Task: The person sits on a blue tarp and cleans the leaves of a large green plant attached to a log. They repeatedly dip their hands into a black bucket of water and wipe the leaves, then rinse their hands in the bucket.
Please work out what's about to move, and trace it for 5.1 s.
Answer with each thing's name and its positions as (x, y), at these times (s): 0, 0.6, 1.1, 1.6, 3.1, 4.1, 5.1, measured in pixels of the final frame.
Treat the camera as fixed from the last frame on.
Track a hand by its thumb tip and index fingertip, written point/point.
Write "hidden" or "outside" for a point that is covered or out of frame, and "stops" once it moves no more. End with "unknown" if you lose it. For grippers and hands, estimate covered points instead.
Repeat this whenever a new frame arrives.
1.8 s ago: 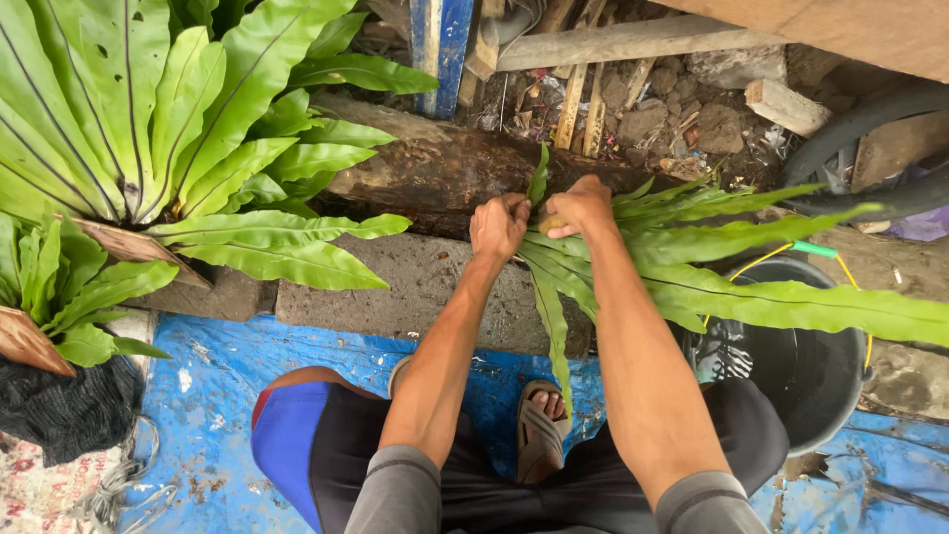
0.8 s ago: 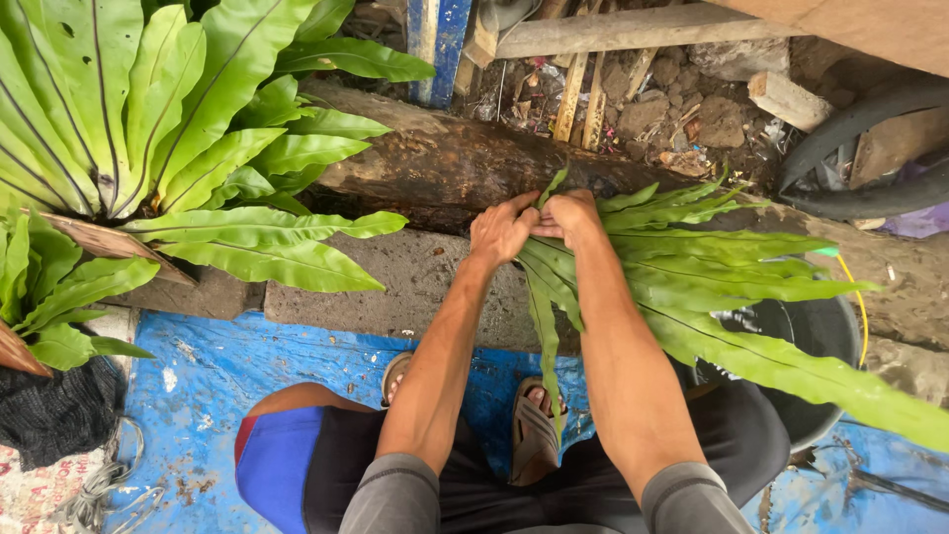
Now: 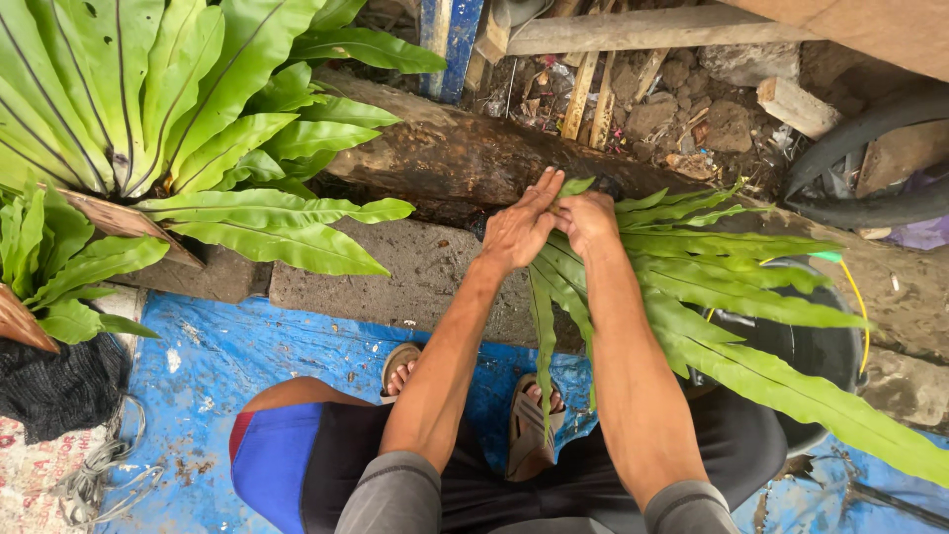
bird's nest fern with black-wrapped base: (641, 267) (643, 266) (651, 266) (607, 249) (619, 267) (656, 285) (646, 264)
small yellow-brown sponge: hidden hidden (576, 193) (569, 162) (548, 218) (764, 238) (796, 379)
left hand: (546, 218)/(559, 168) (549, 227)/(560, 170) (556, 221)/(549, 180) (541, 229)/(547, 213) (558, 224)/(540, 186) (562, 216)/(568, 203) (524, 244)/(507, 229)
right hand: (564, 196)/(571, 193) (562, 184)/(560, 183) (574, 183)/(581, 179) (574, 163)/(562, 145) (563, 211)/(544, 213) (779, 257)/(770, 223) (789, 384)/(787, 359)

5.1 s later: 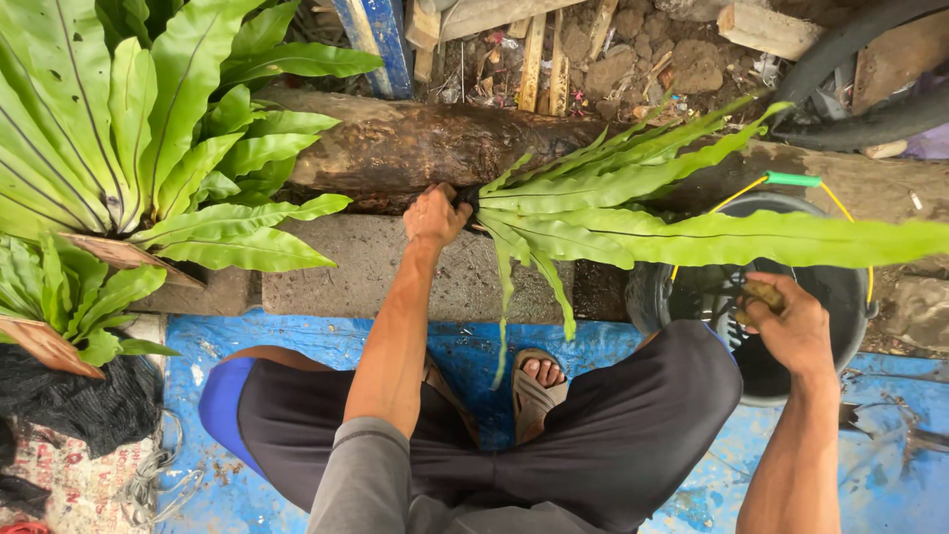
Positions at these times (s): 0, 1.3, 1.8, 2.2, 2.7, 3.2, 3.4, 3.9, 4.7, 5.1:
bird's nest fern with black-wrapped base: (593, 208) (535, 172) (522, 214) (504, 174) (451, 176) (487, 174) (481, 159) (499, 192) (493, 206) (488, 202)
small yellow-brown sponge: (761, 298) (605, 335) hidden hidden hidden hidden hidden hidden (684, 339) (586, 308)
left hand: (468, 209)/(452, 198) (451, 275)/(435, 229) (456, 317)/(418, 283) (412, 313)/(362, 275) (435, 253)/(414, 202) (458, 208)/(437, 188) (454, 208)/(426, 176) (465, 227)/(458, 215) (452, 240)/(459, 231) (473, 260)/(479, 243)
right hand: (753, 305)/(750, 279) (587, 342)/(576, 328) (426, 288)/(444, 266) (472, 290)/(477, 266) (477, 248)/(472, 215) (486, 206)/(492, 175) (486, 206)/(506, 176) (497, 206)/(513, 189) (689, 353)/(692, 332) (684, 316)/(685, 306)

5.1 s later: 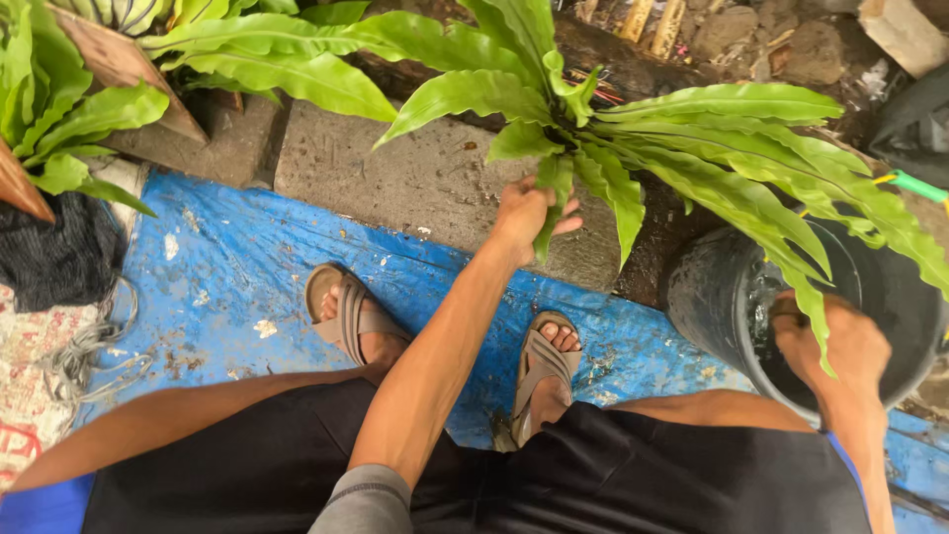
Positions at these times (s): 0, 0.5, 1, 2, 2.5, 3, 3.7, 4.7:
bird's nest fern with black-wrapped base: (593, 133) (592, 130) (588, 127) (576, 121) (579, 120) (579, 118) (587, 117) (589, 121)
small yellow-brown sponge: (687, 276) (564, 191) (542, 209) (502, 242) (568, 168) (670, 207) (841, 273) (662, 263)
left hand: (555, 197)/(561, 181) (538, 213)/(538, 177) (535, 216)/(545, 174) (458, 177)/(528, 167) (527, 212)/(535, 179) (523, 212)/(528, 171) (558, 227)/(562, 197) (549, 166)/(561, 187)
right hand: (785, 314)/(786, 304) (563, 200)/(561, 181) (559, 177)/(557, 178) (533, 247)/(513, 234) (569, 187)/(561, 138) (578, 225)/(563, 196) (829, 283)/(829, 259) (670, 253)/(662, 237)

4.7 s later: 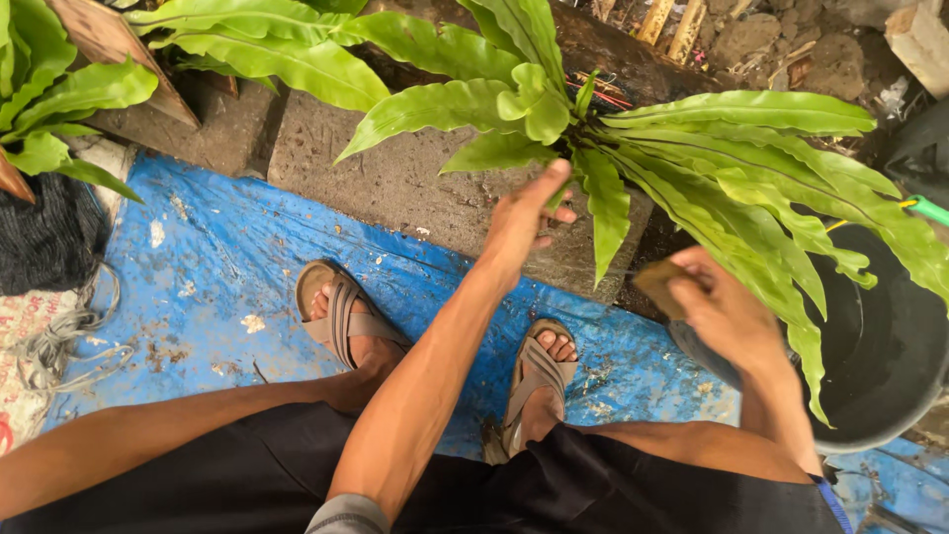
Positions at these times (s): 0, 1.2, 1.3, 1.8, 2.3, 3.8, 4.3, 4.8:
bird's nest fern with black-wrapped base: (596, 133) (594, 126) (586, 130) (590, 136) (590, 132) (618, 158) (608, 139) (605, 142)
small yellow-brown sponge: (663, 286) (587, 205) (587, 230) hidden hidden hidden hidden hidden
left hand: (552, 177)/(563, 199) (518, 195)/(521, 183) (524, 195)/(516, 172) (541, 233)/(552, 181) (562, 235)/(560, 180) (601, 221)/(601, 204) (584, 225)/(579, 192) (529, 209)/(569, 191)
right hand: (671, 277)/(664, 259) (573, 207)/(580, 179) (583, 232)/(587, 212) (552, 208)/(541, 197) (578, 208)/(583, 186) (630, 226)/(625, 209) (592, 187)/(595, 164) (591, 226)/(594, 202)

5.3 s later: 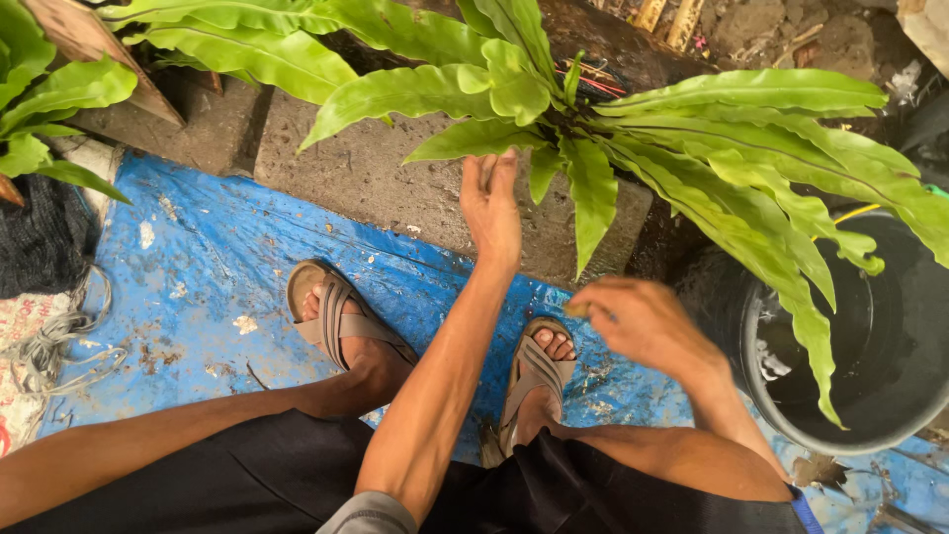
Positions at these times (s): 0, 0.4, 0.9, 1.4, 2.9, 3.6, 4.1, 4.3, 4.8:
bird's nest fern with black-wrapped base: (586, 122) (581, 121) (584, 120) (584, 120) (556, 128) (574, 130) (570, 123) (565, 129) (560, 125)
small yellow-brown sponge: (589, 310) (510, 278) (529, 187) (503, 148) hidden (500, 253) (493, 262) (489, 267) (476, 281)
left hand: (510, 148)/(502, 161) (507, 130)/(515, 149) (477, 174)/(487, 167) (494, 185)/(499, 167) (400, 161)/(481, 165) (488, 192)/(490, 146) (494, 188)/(451, 144) (504, 187)/(441, 131) (492, 166)/(436, 103)
right hand: (591, 307)/(572, 303) (522, 281)/(504, 271) (536, 190)/(520, 178) (518, 161)/(506, 137) (451, 277)/(424, 251) (511, 229)/(504, 215) (546, 188)/(536, 167) (532, 195)/(529, 171) (480, 261)/(457, 251)

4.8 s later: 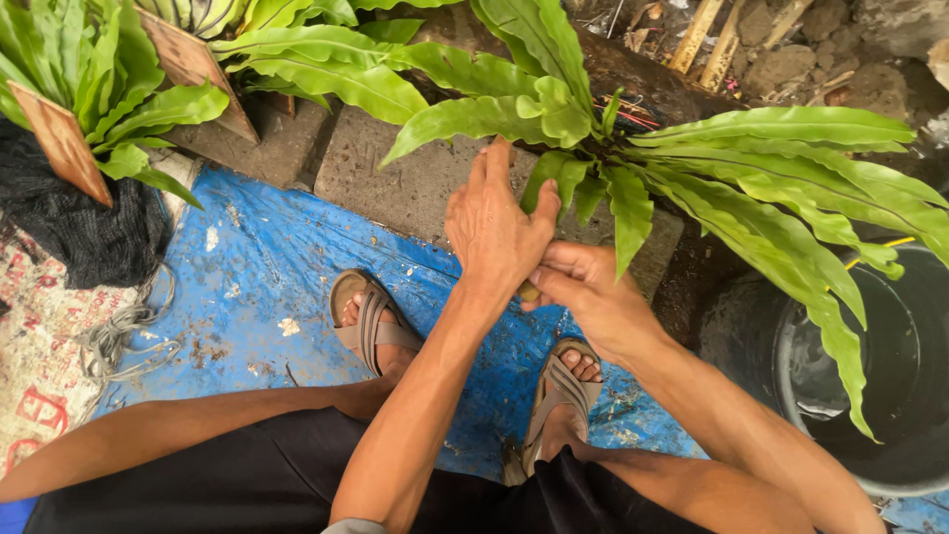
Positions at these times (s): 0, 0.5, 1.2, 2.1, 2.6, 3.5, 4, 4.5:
bird's nest fern with black-wrapped base: (615, 151) (633, 152) (662, 167) (662, 163) (659, 166) (645, 159) (628, 153) (637, 150)
small yellow-brown sponge: (529, 291) (562, 324) (668, 328) (825, 396) hidden hidden hidden hidden
left hand: (550, 186)/(504, 130) (503, 165)/(527, 154) (642, 212)/(622, 202) (670, 184)/(667, 188) (665, 206)/(671, 197) (623, 236)/(630, 226) (573, 215)/(615, 196) (557, 198)/(630, 205)
right hand: (534, 272)/(512, 262) (571, 319)/(554, 304) (681, 328)/(669, 310) (845, 397)/(840, 375) (800, 383)/(803, 372) (630, 208)/(632, 182) (634, 204)/(640, 183) (641, 245)/(619, 227)

